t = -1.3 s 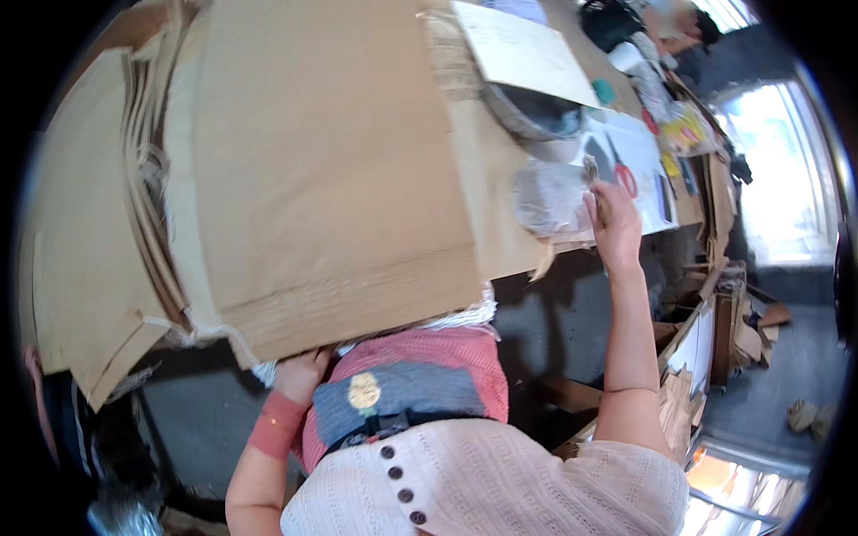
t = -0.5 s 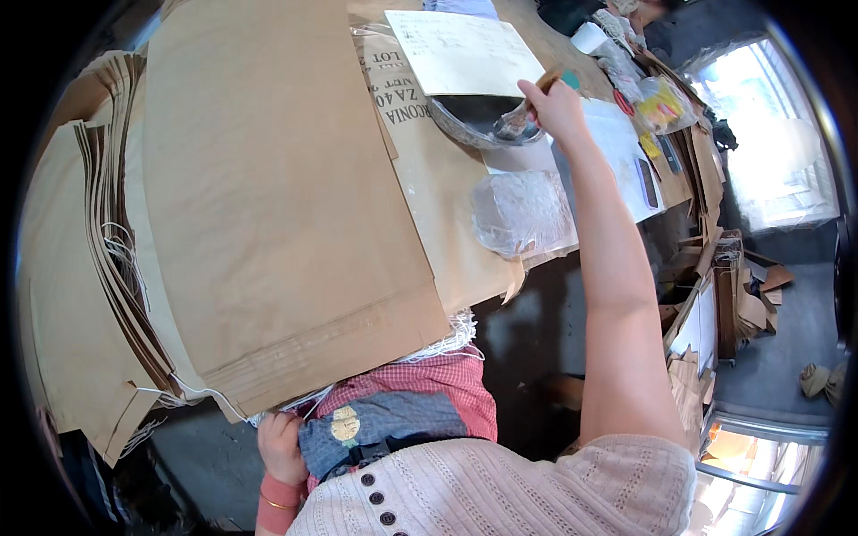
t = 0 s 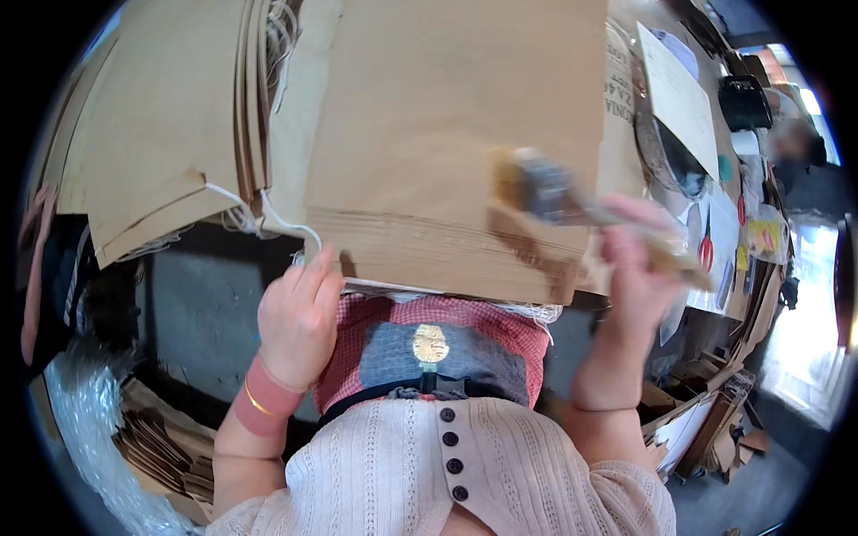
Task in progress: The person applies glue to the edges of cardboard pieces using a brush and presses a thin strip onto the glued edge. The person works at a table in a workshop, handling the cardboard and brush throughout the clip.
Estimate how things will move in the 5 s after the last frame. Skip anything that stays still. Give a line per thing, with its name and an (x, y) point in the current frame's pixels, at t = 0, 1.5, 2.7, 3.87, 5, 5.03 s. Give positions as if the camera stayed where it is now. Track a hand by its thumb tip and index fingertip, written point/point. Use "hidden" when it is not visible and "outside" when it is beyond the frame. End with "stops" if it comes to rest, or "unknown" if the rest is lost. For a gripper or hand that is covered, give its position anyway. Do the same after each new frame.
wooden-handled glue brush: (597, 214) (704, 235) (680, 250) stops
brown kraft paper bag: (456, 100) (456, 100) (456, 100) (461, 100) (165, 79) (143, 93)
white string: (382, 285) (411, 283) (480, 198) (448, 192) (315, 177) (271, 172)
left hand: (330, 290)/(334, 284) (351, 284)/(345, 287) (337, 180)/(337, 173) (424, 219)/(417, 154) (95, 257)/(102, 253) (90, 252)/(96, 248)
right hand: (607, 219)/(618, 197) (701, 242)/(705, 231) (576, 229)/(586, 225) (460, 217)/(499, 163) (338, 159)/(335, 112) (309, 157)/(306, 112)

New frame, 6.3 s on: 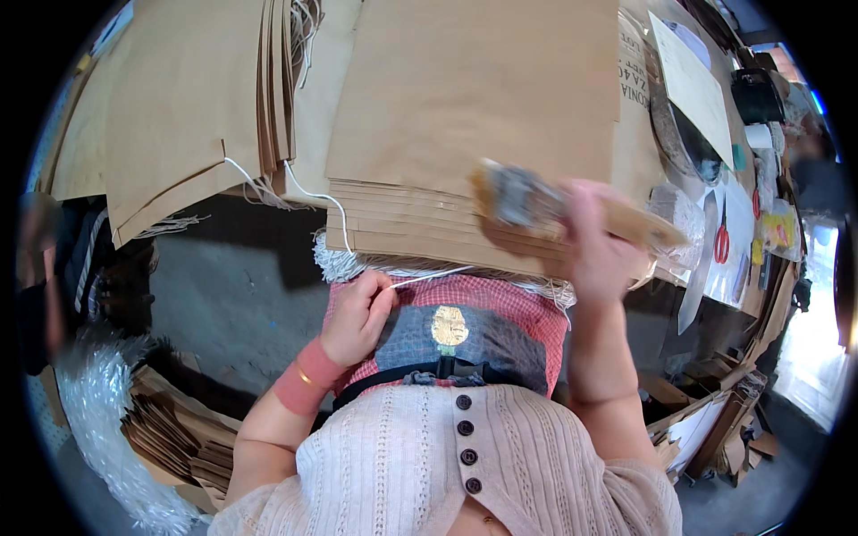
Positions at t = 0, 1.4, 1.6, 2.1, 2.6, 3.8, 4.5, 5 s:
wooden-handled glue brush: (576, 208) (562, 178) (609, 186) (696, 220) stops
white string: (426, 277) (413, 236) (416, 237) (415, 247) (505, 225) (479, 178) (457, 173) (500, 180)
left hand: (391, 297)/(391, 292) (366, 202)/(368, 184) (369, 201)/(369, 188) (375, 249)/(369, 247) (311, 192)/(307, 195) (379, 203)/(388, 163) (372, 189)/(377, 131) (468, 175)/(494, 145)
right hand: (580, 191)/(578, 189) (541, 170)/(543, 184) (597, 174)/(601, 187) (693, 231)/(694, 214) (621, 262)/(618, 249) (577, 201)/(577, 193) (581, 193)/(579, 198) (574, 191)/(574, 195)

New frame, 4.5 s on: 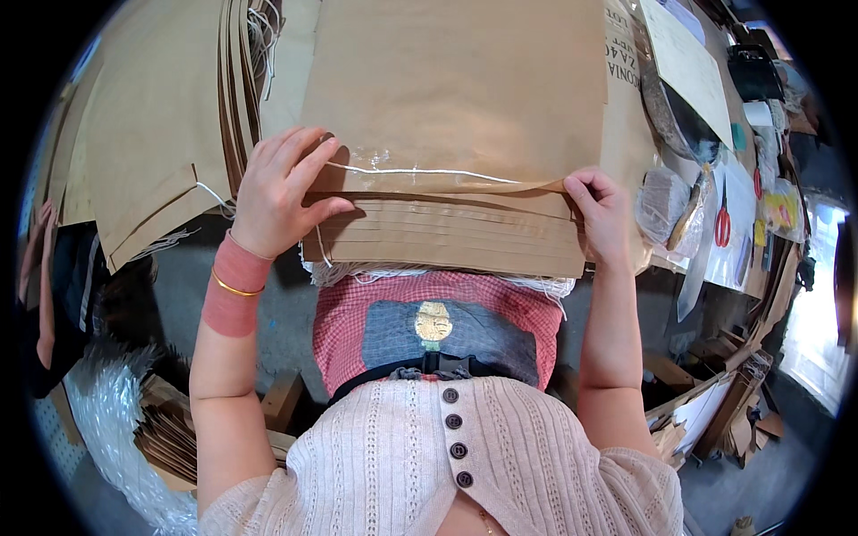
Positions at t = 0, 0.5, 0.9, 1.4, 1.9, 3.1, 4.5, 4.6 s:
wooden-handled glue brush: (688, 212) (688, 212) (688, 212) (688, 212) (688, 212) (688, 212) (735, 133) (739, 142)
brown kraft paper bag: (456, 87) (461, 88) (463, 80) (461, 86) (472, 63) (155, 104) (163, 94) (163, 94)
white string: (429, 172) (476, 175) (453, 167) (457, 172) (458, 173) (274, 195) (225, 189) (220, 188)
left hand: (342, 198)/(339, 139) (440, 174)/(463, 140) (336, 165)/(336, 158) (415, 190)/(419, 142) (347, 173)/(323, 125) (107, 235)/(100, 238) (365, 305)/(370, 298) (346, 299)/(355, 280)
right hand: (565, 181)/(564, 187) (558, 180)/(558, 184) (562, 176)/(563, 181) (478, 184)/(506, 141) (577, 186)/(609, 171) (370, 227)/(355, 205) (737, 113)/(736, 130) (749, 125)/(742, 129)

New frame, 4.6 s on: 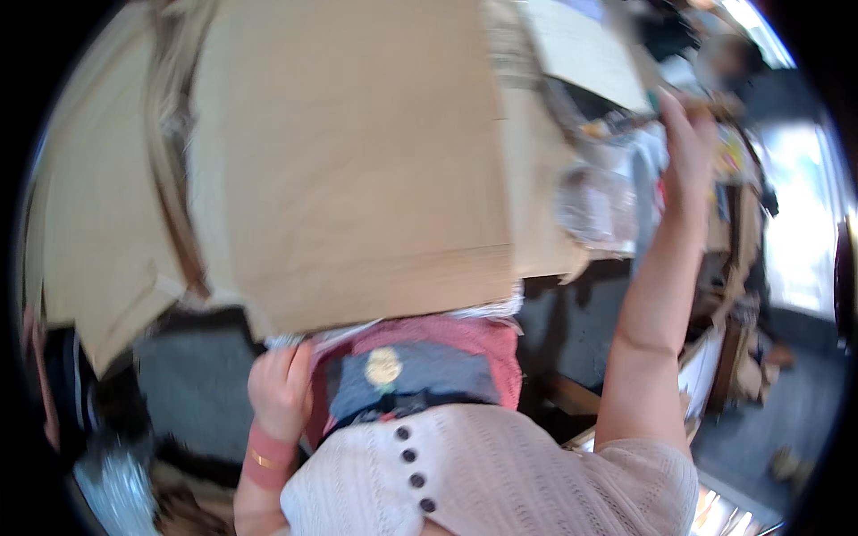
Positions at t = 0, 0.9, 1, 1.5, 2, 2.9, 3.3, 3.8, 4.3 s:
wooden-handled glue brush: (650, 117) (368, 237) (432, 224) (601, 201) (611, 214) stops
white string: (342, 335) (334, 302) (332, 302) (327, 308) (353, 395) (390, 226) (374, 228) (363, 230) (392, 224)
left hand: (303, 363)/(306, 345) (283, 302)/(283, 293) (279, 303)/(281, 293) (275, 296)/(269, 294) (280, 421)/(279, 416) (265, 257)/(273, 241) (290, 291)/(288, 244) (302, 282)/(275, 229) (364, 241)/(373, 206)
right hand: (659, 95)/(654, 101) (370, 237)/(373, 226) (429, 221)/(436, 216) (620, 193)/(617, 185) (439, 357)/(423, 355) (499, 233)/(514, 220) (483, 222)/(484, 219) (482, 208)/(483, 211) (479, 207)/(480, 212)

